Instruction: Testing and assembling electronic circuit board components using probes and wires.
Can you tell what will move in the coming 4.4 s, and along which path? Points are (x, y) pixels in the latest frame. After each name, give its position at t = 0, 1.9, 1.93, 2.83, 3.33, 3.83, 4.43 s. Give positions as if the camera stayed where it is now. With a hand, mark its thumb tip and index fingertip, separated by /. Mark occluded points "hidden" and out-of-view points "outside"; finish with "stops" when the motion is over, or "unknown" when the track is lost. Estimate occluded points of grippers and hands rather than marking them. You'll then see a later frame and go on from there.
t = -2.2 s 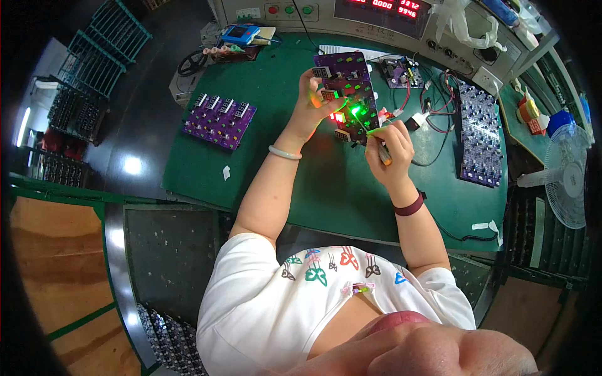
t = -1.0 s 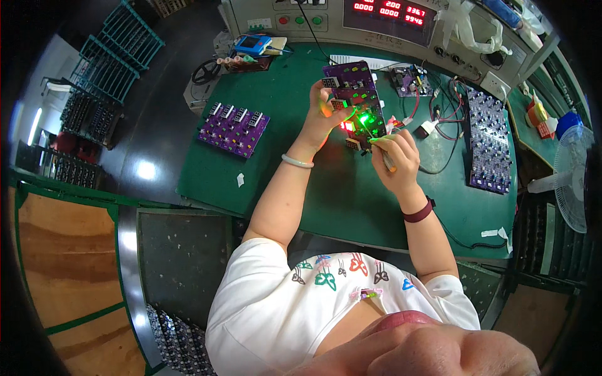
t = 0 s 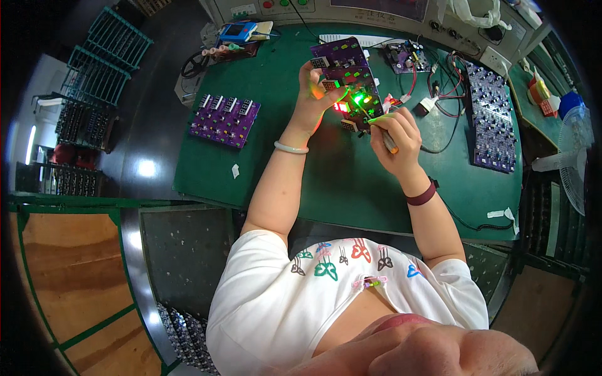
purple circuit board with LED displays: (348, 84) (335, 94) (335, 94) (341, 96) (340, 99) (334, 98) (335, 103)
orange-handled screwdriver: (381, 132) (382, 145) (382, 145) (392, 138) (390, 120) (377, 120) (388, 120)
red power cable with white plug: (404, 97) (404, 97) (404, 97) (393, 105) (387, 109) (377, 100) (400, 105)
red, orange and yellow wire harness with white plug: (388, 102) (372, 144) (372, 144) (382, 136) (396, 99) stops
left hand: (345, 92)/(319, 59) (331, 89)/(340, 73) (331, 88)/(340, 73) (339, 92)/(349, 79) (340, 91)/(348, 77) (330, 79)/(348, 70) (336, 81)/(352, 75)
right hand: (374, 128)/(376, 123) (363, 144)/(353, 134) (364, 144)/(352, 133) (371, 127)/(378, 120) (374, 110)/(374, 101) (368, 113)/(362, 101) (377, 107)/(380, 99)

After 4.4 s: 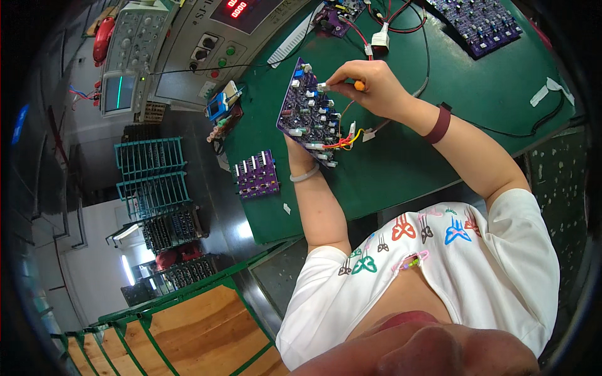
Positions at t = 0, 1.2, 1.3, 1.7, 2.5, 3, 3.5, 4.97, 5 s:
purple circuit board with LED displays: (309, 113) (316, 101) (316, 98) (320, 90) (322, 82) (321, 81) (321, 82) (318, 86) (318, 86)
orange-handled screwdriver: (356, 92) (379, 43) (380, 41) (375, 44) (363, 106) (368, 101) (369, 98) (348, 107) (347, 107)
red power cable with white plug: (329, 86) (307, 77) stops
left hand: (291, 100)/(303, 79) (304, 105)/(277, 83) (306, 103)/(273, 85) (320, 100)/(273, 88) (331, 94)/(278, 84) (332, 94)/(278, 84) (324, 91)/(278, 83) (323, 96)/(273, 87) (324, 96)/(274, 87)
right hand: (337, 90)/(331, 83) (378, 45)/(369, 34) (377, 46)/(371, 38) (365, 46)/(361, 36) (337, 93)/(326, 93) (338, 94)/(335, 87) (381, 139)/(368, 99) (345, 126)/(340, 105) (344, 126)/(339, 105)

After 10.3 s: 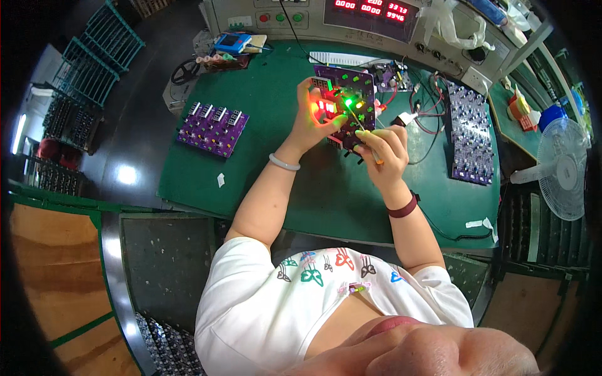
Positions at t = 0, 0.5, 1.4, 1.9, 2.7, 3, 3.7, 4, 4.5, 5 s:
purple circuit board with LED displays: (346, 107) (348, 114) (330, 115) (332, 118) (337, 125) (330, 126) (321, 123) (327, 127) (332, 125) (338, 115)
orange-handled screwdriver: (369, 141) (438, 139) (403, 116) (374, 155) (402, 153) (391, 133) (398, 131) (397, 130) (411, 124) (397, 119)
red power cable with white plug: (388, 101) (388, 101) (388, 101) (388, 101) (388, 101) (378, 119) (385, 110) (385, 115) (384, 105) (384, 105)
red, orange and yellow wire harness with white plug: hidden (383, 127) (383, 127) (377, 147) (409, 145) (403, 163) stops
left hand: (345, 119)/(317, 77) (343, 119)/(319, 77) (327, 107)/(333, 89) (330, 112)/(332, 91) (335, 121)/(332, 94) (332, 125)/(335, 100) (313, 107)/(327, 102) (324, 116)/(336, 115) (331, 122)/(337, 104) (334, 116)/(319, 74)
right hand: (353, 147)/(361, 134) (451, 138)/(432, 127) (396, 115)/(403, 113) (360, 148)/(353, 133) (380, 136)/(385, 129) (377, 120)/(379, 111) (384, 115)/(389, 106) (385, 117)/(391, 102) (402, 112)/(406, 97) (393, 119)/(396, 114)

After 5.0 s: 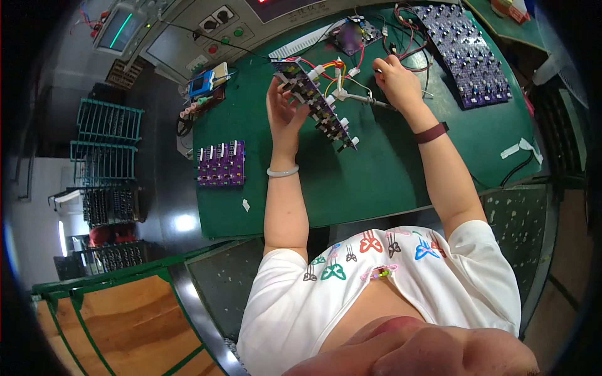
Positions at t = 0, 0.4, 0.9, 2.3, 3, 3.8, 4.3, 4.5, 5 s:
purple circuit board with LED displays: (314, 102) (324, 96) (325, 96) (321, 96) (327, 95) stops
orange-handled screwdriver: (382, 72) (386, 79) (359, 117) (364, 120) (397, 118) (350, 99) stops
left hand: (310, 106)/(276, 75) (319, 106)/(277, 78) (334, 111)/(274, 74) stops
right hand: (378, 75)/(378, 68) (371, 67)/(373, 58) (342, 108)/(330, 86) (344, 109)/(329, 96) (390, 145)/(392, 110) (349, 112)/(348, 95) stops

